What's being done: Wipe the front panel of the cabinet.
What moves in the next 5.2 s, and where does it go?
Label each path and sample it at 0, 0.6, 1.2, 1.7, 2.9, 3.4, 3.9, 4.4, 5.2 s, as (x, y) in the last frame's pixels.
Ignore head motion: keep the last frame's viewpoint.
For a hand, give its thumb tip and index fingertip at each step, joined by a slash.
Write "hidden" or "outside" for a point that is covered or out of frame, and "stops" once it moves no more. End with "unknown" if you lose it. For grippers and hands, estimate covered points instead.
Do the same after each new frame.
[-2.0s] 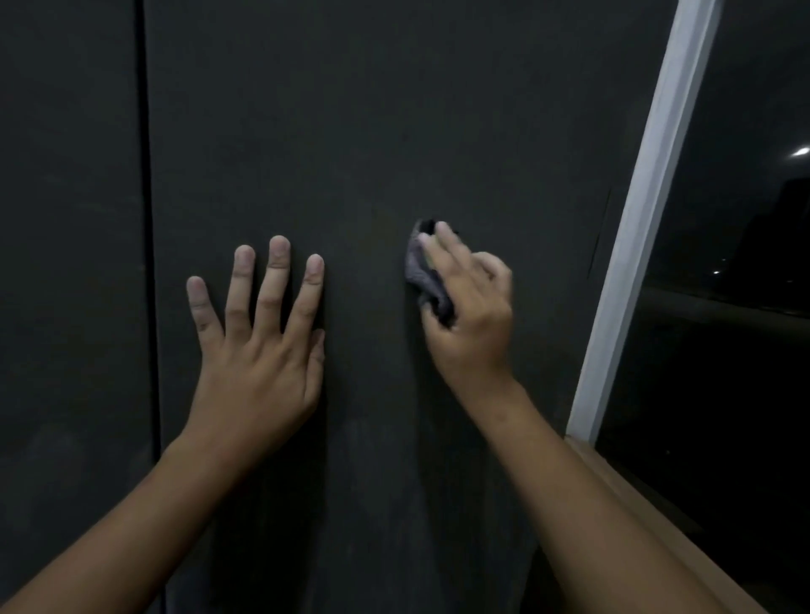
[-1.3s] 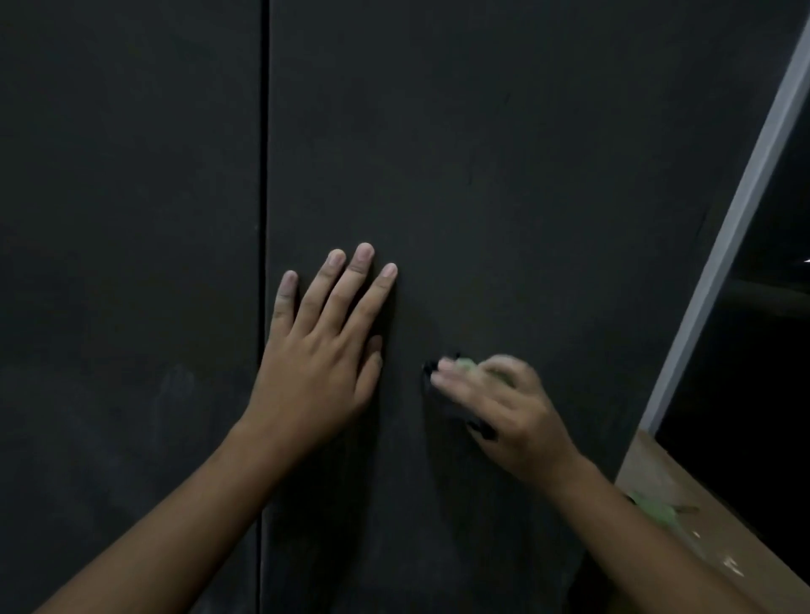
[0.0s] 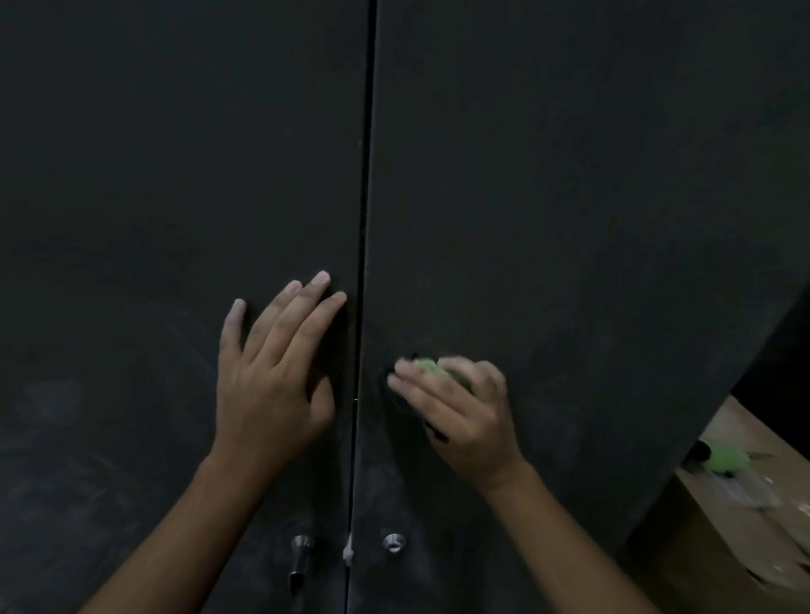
gray and green cleaning cloth: (420, 390) (312, 355) (190, 359) (155, 284) outside outside outside (178, 215) (333, 210)
left hand: (312, 367)/(330, 292) (258, 420)/(286, 337) (101, 399)/(88, 308) (30, 420)/(27, 322) outside outside outside (211, 240)/(156, 181) (349, 238)/(323, 181)
right hand: (421, 384)/(398, 366) (311, 365)/(295, 318) (197, 365)/(170, 324) (172, 299)/(144, 238) outside outside (157, 282)/(124, 231) (339, 299)/(322, 262) (489, 325)/(491, 262)

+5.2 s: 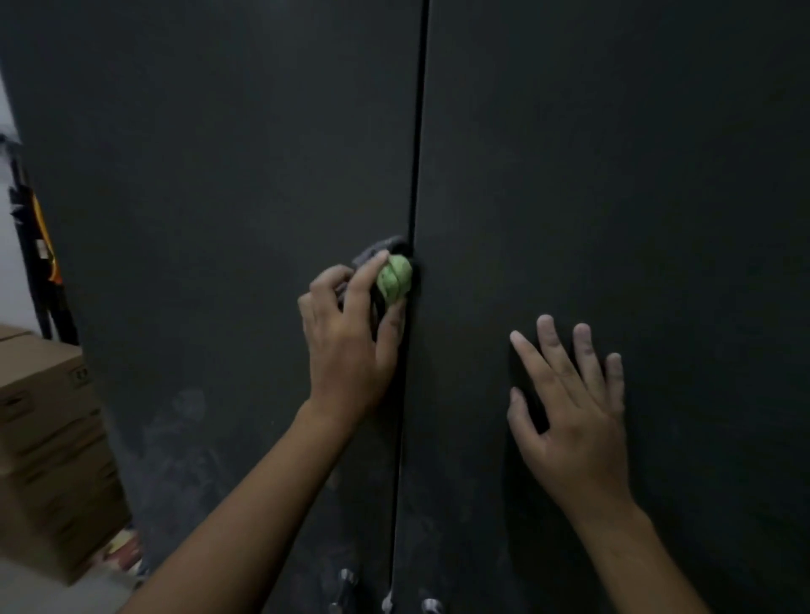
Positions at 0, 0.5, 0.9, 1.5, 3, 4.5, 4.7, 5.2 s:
gray and green cleaning cloth: (383, 279) (512, 298) (589, 207) (714, 392) outside (579, 486) (607, 430) (433, 454)
left hand: (395, 301)/(379, 256) (507, 323)/(511, 271) (585, 250)/(579, 185) (709, 421)/(749, 364) outside (459, 445)/(486, 404) (422, 441)/(449, 401) (305, 424)/(324, 380)
right hand: (524, 390)/(526, 329) (567, 403)/(556, 354) (686, 394)/(709, 337) outside outside (606, 489)/(573, 454) (607, 443)/(617, 401) (452, 461)/(436, 423)

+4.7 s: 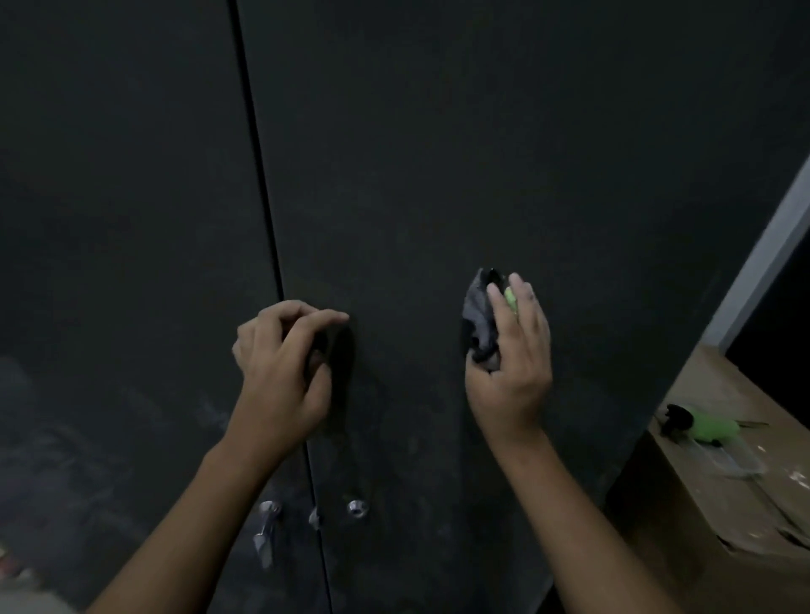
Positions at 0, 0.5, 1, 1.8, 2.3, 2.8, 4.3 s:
gray and green cleaning cloth: (489, 317) (330, 372) (175, 412) (61, 328) outside outside outside
left hand: (313, 362)/(337, 315) (170, 371)/(184, 318) (65, 403)/(94, 352) outside outside outside outside
right hand: (490, 328)/(496, 288) (351, 375)/(327, 341) (199, 406)/(168, 386) (78, 333)/(55, 302) outside outside outside

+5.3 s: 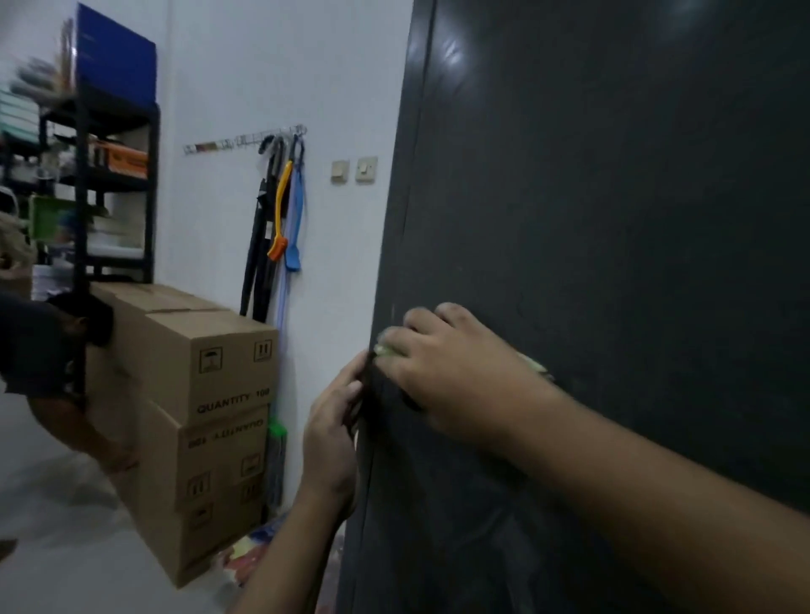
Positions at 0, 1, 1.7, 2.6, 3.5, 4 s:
gray and green cleaning cloth: (437, 363) (429, 332) (469, 369) outside outside outside
left hand: (349, 384)/(366, 355) (350, 399)/(341, 353) (479, 383)/(444, 325) outside outside outside
right hand: (407, 377)/(376, 355) (426, 338)/(391, 303) (577, 421)/(517, 322) outside outside outside

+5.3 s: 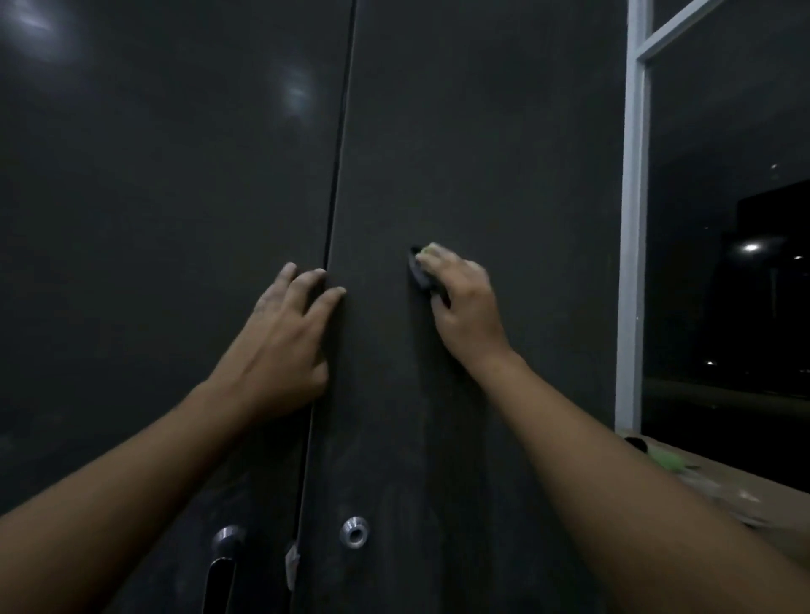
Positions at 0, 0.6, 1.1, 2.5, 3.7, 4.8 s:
gray and green cleaning cloth: (428, 272) (372, 369) (474, 301) (430, 441) (492, 419) (550, 433)
left hand: (330, 348)/(340, 276) (342, 348)/(350, 283) (406, 355)/(420, 298) (407, 368)/(417, 306) (404, 373)/(418, 311) (410, 387)/(422, 324)
right hand: (444, 300)/(421, 263) (380, 386)/(350, 368) (471, 316)/(476, 280) (441, 457)/(420, 419) (503, 440)/(487, 401) (550, 422)/(575, 389)

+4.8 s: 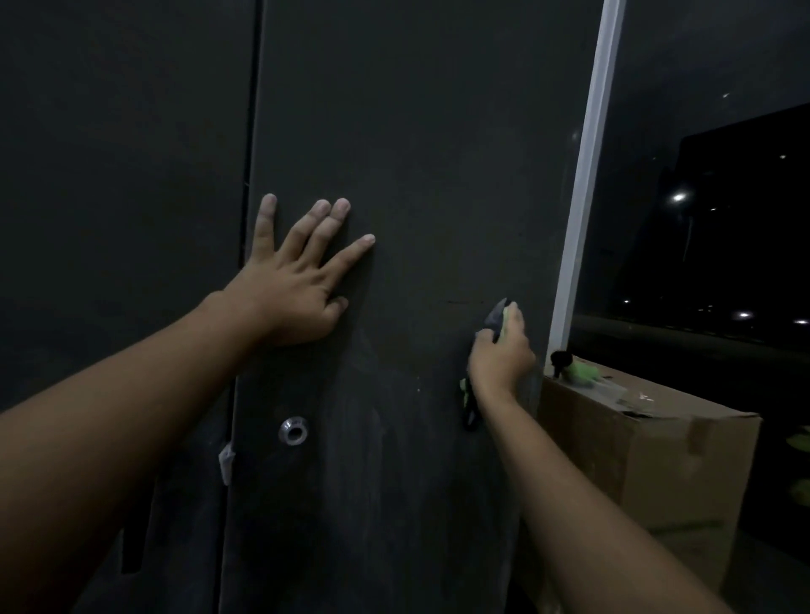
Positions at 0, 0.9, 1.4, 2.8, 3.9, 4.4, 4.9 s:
gray and green cleaning cloth: (491, 342) (321, 279) (253, 307) (200, 185) outside outside outside
left hand: (353, 290)/(368, 220) (98, 359)/(153, 299) (40, 356)/(86, 302) (153, 250)/(173, 163) outside outside outside
right hand: (492, 331)/(519, 301) (322, 304)/(311, 245) (281, 329)/(239, 287) (231, 305)/(204, 194) outside outside outside

